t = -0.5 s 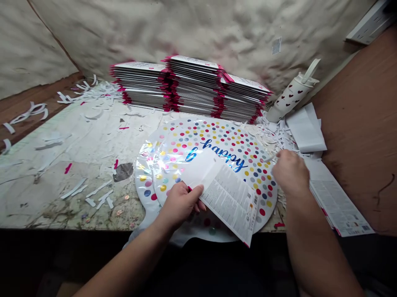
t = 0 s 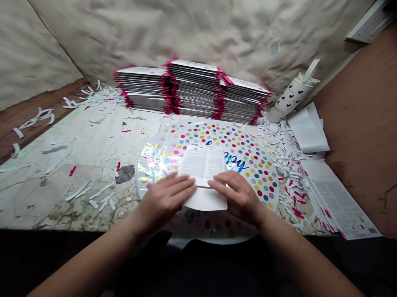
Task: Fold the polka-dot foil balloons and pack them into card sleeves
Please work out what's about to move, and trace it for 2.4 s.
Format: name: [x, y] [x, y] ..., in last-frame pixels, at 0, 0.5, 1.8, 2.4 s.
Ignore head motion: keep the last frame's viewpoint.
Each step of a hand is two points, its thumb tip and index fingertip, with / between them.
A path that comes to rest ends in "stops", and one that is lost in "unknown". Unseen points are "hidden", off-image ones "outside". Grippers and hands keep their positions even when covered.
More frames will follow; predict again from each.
white printed card sleeve: [203, 176] [200, 167] [217, 178] [199, 153]
left hand: [185, 197]/[200, 189] [196, 190]/[185, 186] [194, 181]/[196, 189] [160, 168]/[170, 149]
right hand: [223, 194]/[211, 187] [216, 187]/[218, 185] [217, 203]/[205, 204] [227, 150]/[225, 127]

